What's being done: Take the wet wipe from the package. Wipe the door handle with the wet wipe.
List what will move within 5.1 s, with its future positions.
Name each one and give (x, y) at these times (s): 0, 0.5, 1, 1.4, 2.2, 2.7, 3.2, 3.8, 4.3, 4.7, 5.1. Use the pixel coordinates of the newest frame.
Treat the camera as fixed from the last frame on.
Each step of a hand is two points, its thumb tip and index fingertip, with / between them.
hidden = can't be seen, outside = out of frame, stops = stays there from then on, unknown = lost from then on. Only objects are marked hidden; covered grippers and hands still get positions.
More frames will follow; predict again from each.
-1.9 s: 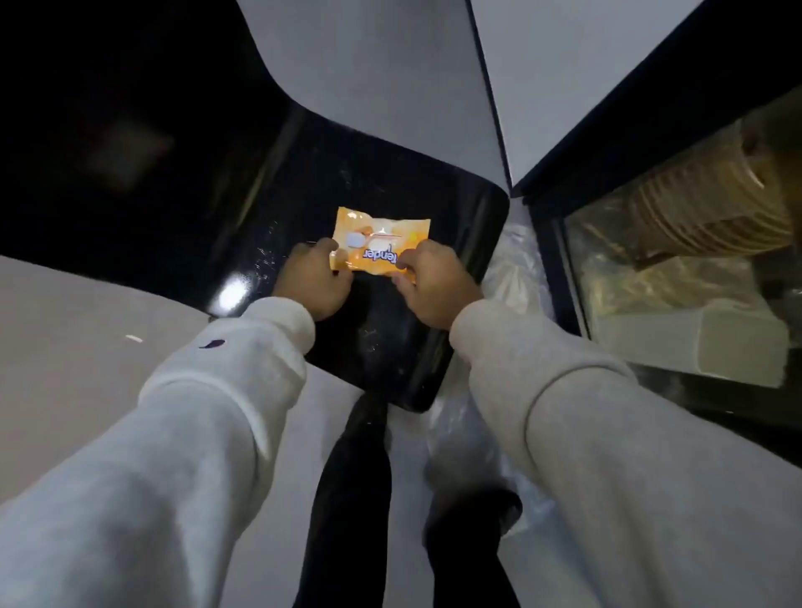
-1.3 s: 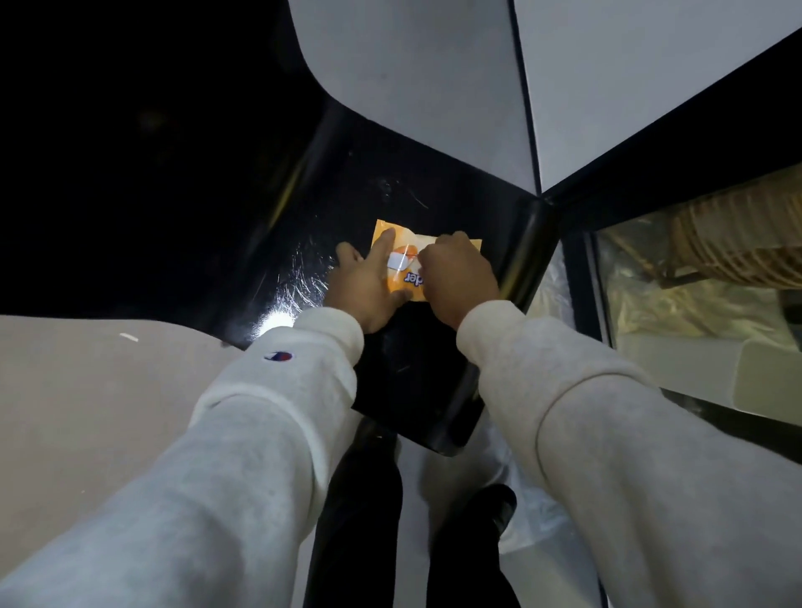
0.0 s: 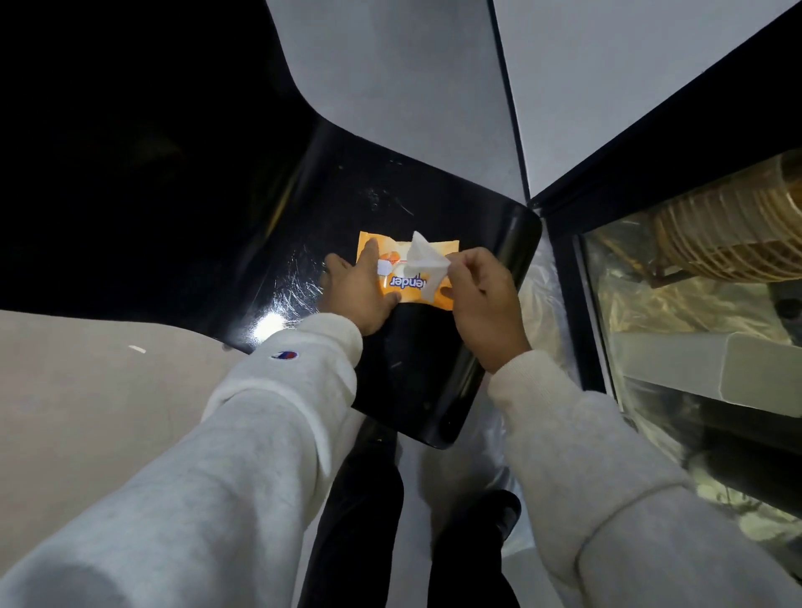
white wet wipe: (427, 255) (618, 321) outside hidden hidden hidden hidden hidden hidden hidden hidden
left hand: (397, 298)/(374, 246) (586, 334)/(607, 326) outside unknown
right hand: (454, 261)/(444, 271) (655, 337)/(676, 343) outside unknown

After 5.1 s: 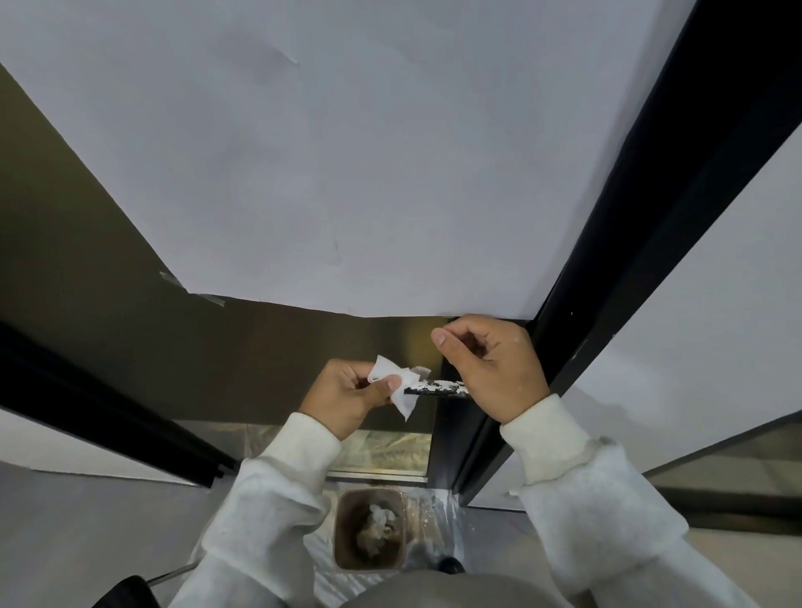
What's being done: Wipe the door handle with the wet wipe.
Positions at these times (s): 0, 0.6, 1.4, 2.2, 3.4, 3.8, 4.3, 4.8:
white wet wipe: (396, 384) (399, 382) (437, 384) (414, 405) (416, 396) (403, 390) (366, 383) (422, 397)
left hand: (397, 378)/(405, 382) (394, 359)/(405, 389) (427, 395)/(423, 358) (407, 368)/(425, 376) (433, 366)/(423, 402) (420, 383)/(426, 374) (360, 362)/(372, 360) (366, 386)/(378, 369)
right hand: (437, 332)/(435, 342) (456, 333)/(451, 348) (452, 335)/(449, 355) (461, 348)/(456, 370) (456, 330)/(459, 355) (489, 322)/(473, 344) (404, 355)/(395, 360) (418, 397)/(419, 373)

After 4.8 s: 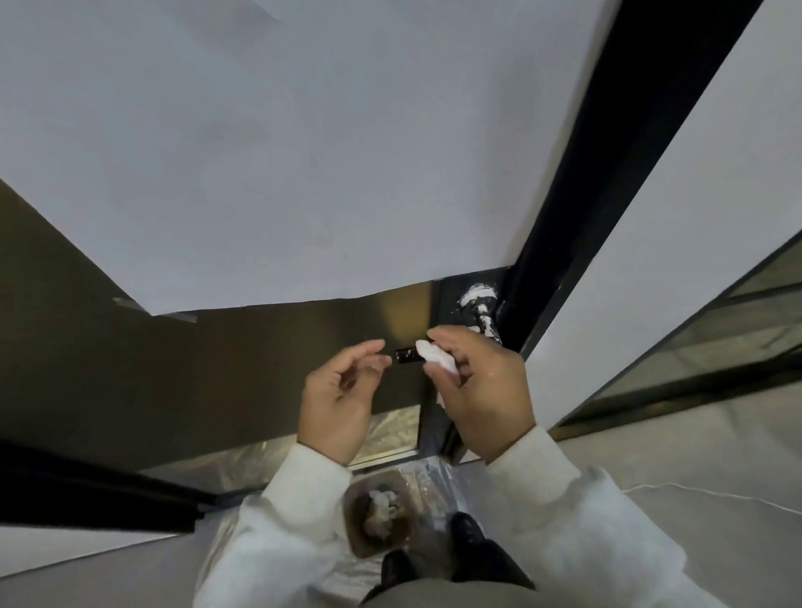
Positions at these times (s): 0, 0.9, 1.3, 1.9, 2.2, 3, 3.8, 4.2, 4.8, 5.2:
white wet wipe: (437, 359) (417, 340) (443, 337) (426, 339) (455, 331) (449, 350) (475, 352) (451, 380) (447, 360) (445, 363)
left hand: (377, 364)/(385, 344) (409, 358)/(428, 341) (411, 360)/(423, 344) (411, 360)/(426, 349) (413, 355)/(421, 340) (401, 368)/(411, 352) (422, 354)/(430, 356) (413, 360)/(421, 364) (405, 357)/(403, 325) (400, 367)/(417, 352)
right hand: (432, 359)/(429, 337) (427, 369)/(416, 350) (448, 378)/(441, 352) (445, 374)/(427, 352) (473, 370)/(455, 342) (447, 358)/(446, 351) (484, 348)/(477, 334) (465, 375)/(464, 361) (451, 372)/(450, 341) (452, 372)/(439, 342)

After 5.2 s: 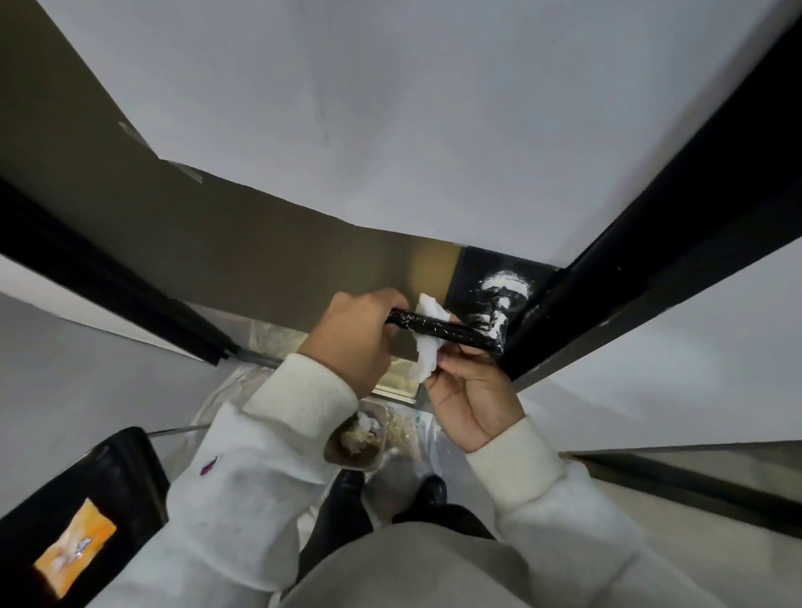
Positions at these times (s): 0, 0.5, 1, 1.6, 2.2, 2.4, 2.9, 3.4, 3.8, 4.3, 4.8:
white wet wipe: (429, 340) (455, 348) (447, 343) (468, 362) (481, 356) (478, 355) (484, 362) (483, 320) (482, 323) (484, 339) (486, 355)
left hand: (380, 321)/(407, 313) (385, 321)/(414, 318) (403, 342)/(410, 318) (393, 350)/(409, 317) (403, 340)/(411, 318) (406, 339)/(412, 320) (420, 336)/(415, 319) (417, 337)/(414, 320) (417, 337)/(414, 317) (408, 337)/(414, 316) (411, 339)/(417, 319)
right hand: (429, 353)/(436, 315) (449, 356)/(464, 311) (438, 356)/(448, 313) (474, 374)/(462, 333) (485, 364)/(483, 347) (495, 353)/(504, 340) (496, 350)/(500, 340) (484, 360)/(480, 327) (504, 361)/(483, 328) (490, 342)/(472, 335) (484, 365)/(504, 352)

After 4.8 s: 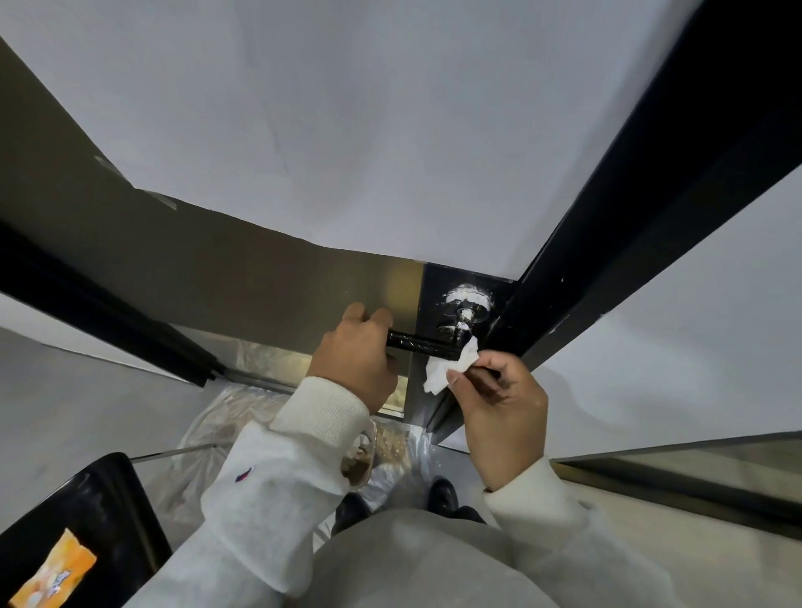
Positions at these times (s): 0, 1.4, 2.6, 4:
white wet wipe: (451, 365) (454, 352) (467, 315) (456, 317)
left hand: (382, 352)/(388, 332) (384, 359)/(390, 332) (449, 321)/(455, 335) (405, 328)/(402, 348)
right hand: (451, 374)/(467, 361) (477, 362)/(471, 327) (473, 354)/(470, 318) (454, 369)/(469, 320)

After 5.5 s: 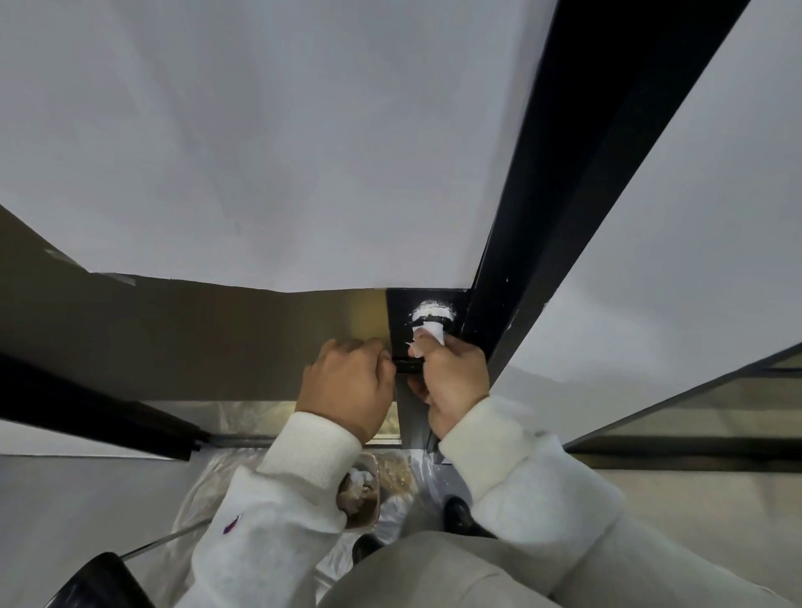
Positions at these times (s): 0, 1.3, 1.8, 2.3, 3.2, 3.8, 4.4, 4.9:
white wet wipe: (429, 335) (425, 309) (422, 313) (433, 314) (435, 314) (434, 324) (437, 328) (451, 315)
left hand: (382, 352)/(381, 371) (381, 355)/(378, 370) (379, 355)/(378, 372) (378, 354)/(376, 372) (379, 353)/(378, 370) (380, 356)/(380, 370) (407, 355)/(401, 340) (443, 327)/(448, 316)
right hand: (418, 330)/(414, 340) (433, 325)/(437, 310) (436, 335)/(430, 314) (435, 347)/(440, 316) (449, 342)/(444, 328) (450, 343)/(442, 334) (450, 342)/(450, 335) (448, 361)/(453, 327)

